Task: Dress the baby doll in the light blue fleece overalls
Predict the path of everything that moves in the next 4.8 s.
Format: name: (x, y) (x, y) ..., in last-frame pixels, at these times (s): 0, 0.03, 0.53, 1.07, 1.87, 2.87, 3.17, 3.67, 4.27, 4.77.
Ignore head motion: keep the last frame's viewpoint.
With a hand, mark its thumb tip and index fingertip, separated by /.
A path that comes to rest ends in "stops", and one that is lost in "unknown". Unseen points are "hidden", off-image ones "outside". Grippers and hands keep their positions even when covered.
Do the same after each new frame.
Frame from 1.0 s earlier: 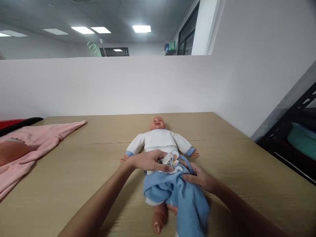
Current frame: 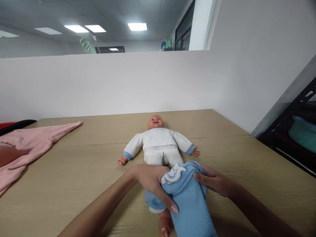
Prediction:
light blue fleece overalls: (183, 194) (182, 194) (182, 193) (179, 185) (184, 203) (184, 190) (179, 191) (170, 178) (172, 183) (171, 179)
left hand: (170, 224)/(176, 208) (171, 221)/(177, 206) (167, 216)/(177, 202) (168, 204)/(175, 196) (176, 204)/(179, 181) (179, 207)/(181, 186) (177, 206)/(175, 179) (151, 165)/(150, 166) (154, 178)/(152, 174) (152, 166)/(152, 167)
right hand: (193, 175)/(186, 182) (192, 175)/(185, 182) (197, 195)/(176, 181) (197, 213)/(174, 175) (194, 218)/(197, 203) (198, 196)/(197, 178) (199, 201)/(191, 179) (182, 157)/(181, 157) (183, 162)/(180, 157) (180, 156)/(180, 155)

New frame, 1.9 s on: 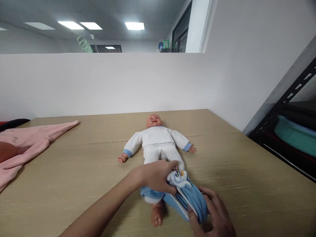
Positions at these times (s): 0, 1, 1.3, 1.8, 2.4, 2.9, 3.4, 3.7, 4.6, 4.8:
light blue fleece overalls: (182, 194) (182, 182) (177, 183) (169, 172) (171, 176) (170, 173) (170, 174) (170, 175) (169, 173) (168, 173)
left hand: (174, 194)/(177, 175) (177, 196)/(179, 178) (176, 196)/(173, 172) (151, 160)/(150, 162) (154, 172)/(152, 169) (152, 161)/(152, 163) (153, 166)/(151, 158) (164, 172)/(158, 153) (151, 157)/(152, 156) (152, 163)/(150, 157)
right hand: (190, 207)/(193, 194) (195, 187)/(193, 171) (195, 191)/(188, 173) (180, 153)/(179, 154) (181, 157)/(178, 153) (178, 152)/(177, 151) (176, 156)/(175, 151) (175, 163)/(172, 152) (172, 153)/(171, 148) (172, 153)/(172, 149)

